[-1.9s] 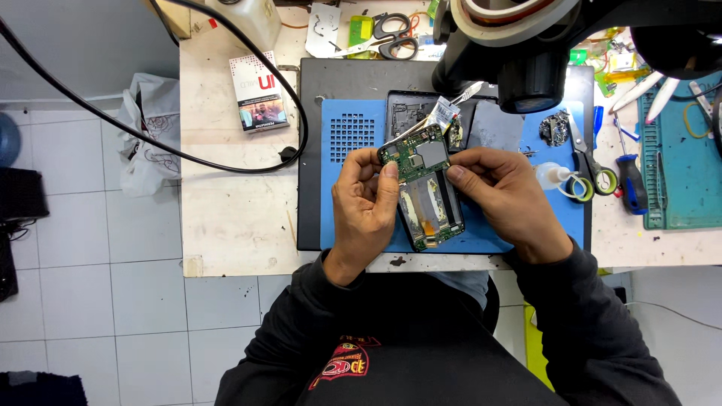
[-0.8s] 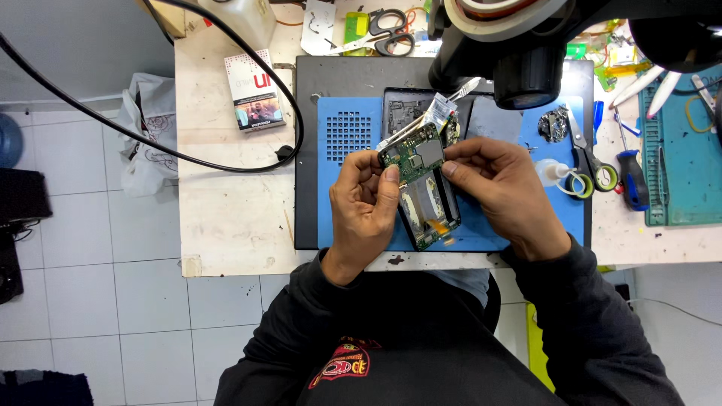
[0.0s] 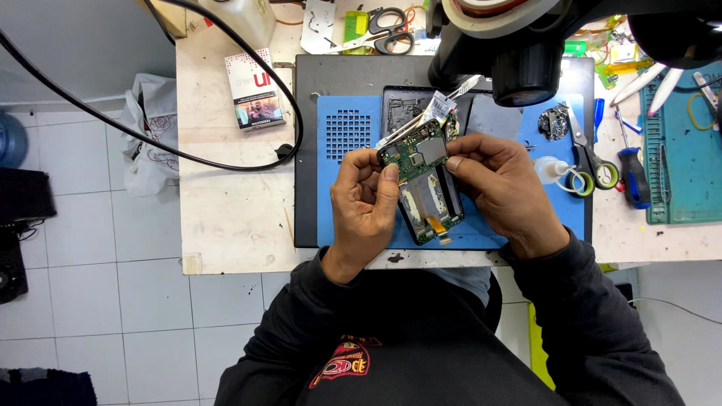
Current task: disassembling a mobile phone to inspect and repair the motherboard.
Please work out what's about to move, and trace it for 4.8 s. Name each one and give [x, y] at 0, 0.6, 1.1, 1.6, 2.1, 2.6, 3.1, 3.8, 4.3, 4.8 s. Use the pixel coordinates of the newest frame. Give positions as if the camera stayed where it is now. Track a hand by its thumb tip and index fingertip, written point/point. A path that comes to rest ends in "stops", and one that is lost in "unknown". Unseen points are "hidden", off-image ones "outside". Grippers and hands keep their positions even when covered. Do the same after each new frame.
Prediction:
left hand: [388, 168]/[389, 163] [394, 170]/[394, 164] [391, 170]/[392, 164] [383, 162]/[381, 161] [389, 168]/[387, 165] [386, 166]/[384, 163] [382, 166]/[381, 162] [419, 154]/[428, 178] [412, 156]/[415, 187] [419, 149]/[428, 170]

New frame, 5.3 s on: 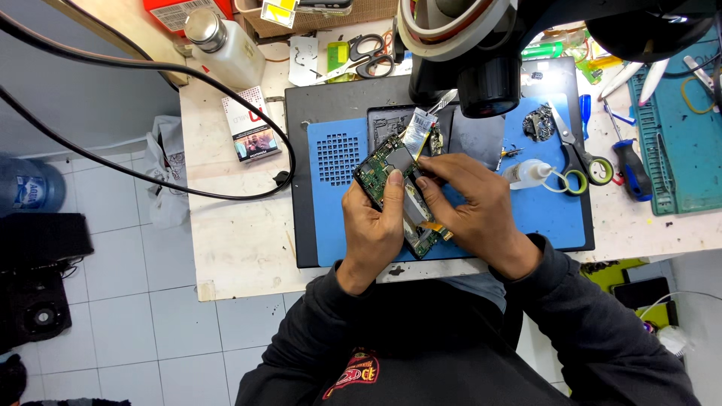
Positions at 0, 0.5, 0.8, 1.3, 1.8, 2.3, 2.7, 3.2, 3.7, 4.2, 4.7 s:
opened phone with green motherboard: [400, 196] [398, 203] [402, 206] [401, 225] [403, 228] [405, 232] [404, 231] [404, 231] [404, 233] [400, 240] [398, 241]
left hand: [393, 167]/[405, 190] [396, 168]/[399, 202] [407, 171]/[407, 192] [408, 188]/[415, 189] [407, 194]/[417, 187] [412, 199]/[421, 194] [411, 198]/[420, 193] [410, 196]/[418, 198] [411, 199]/[417, 204] [403, 217]/[412, 219] [405, 209]/[416, 212]
right hand: [420, 175]/[417, 159] [418, 186]/[411, 178] [436, 171]/[427, 168] [423, 173]/[422, 160] [418, 180]/[415, 172] [427, 175]/[419, 173] [421, 181]/[416, 178] [424, 175]/[421, 169] [424, 185]/[416, 180] [419, 194]/[420, 191] [429, 192]/[422, 191]

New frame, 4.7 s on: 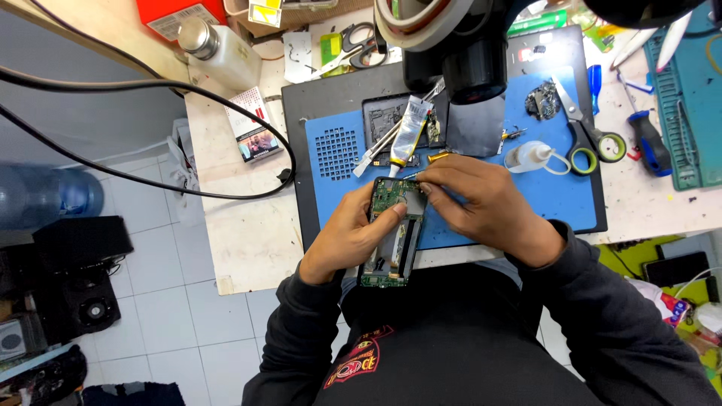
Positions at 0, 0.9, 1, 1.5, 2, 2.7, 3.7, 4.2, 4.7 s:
opened phone with green motherboard: [394, 231] [391, 237] [391, 237] [382, 236] [368, 237] [381, 238] [393, 217] [390, 220] [388, 222]
thin green-handled metal pry tool: hidden hidden hidden [436, 172] [412, 188] [487, 223] [488, 183] [483, 174] [482, 179]
left hand: [400, 199]/[411, 201] [400, 216]/[411, 216] [399, 213]/[409, 212] [386, 205]/[397, 200] [368, 207]/[372, 202] [381, 218]/[382, 214] [396, 196]/[392, 157] [399, 202]/[390, 179] [398, 201]/[389, 180]
right hand: [422, 181]/[415, 181] [420, 185]/[411, 186] [422, 184]/[414, 188] [452, 192]/[441, 196] [432, 180]/[415, 175] [489, 196]/[468, 197] [457, 187]/[449, 178] [460, 171]/[453, 173] [454, 172]/[448, 174]

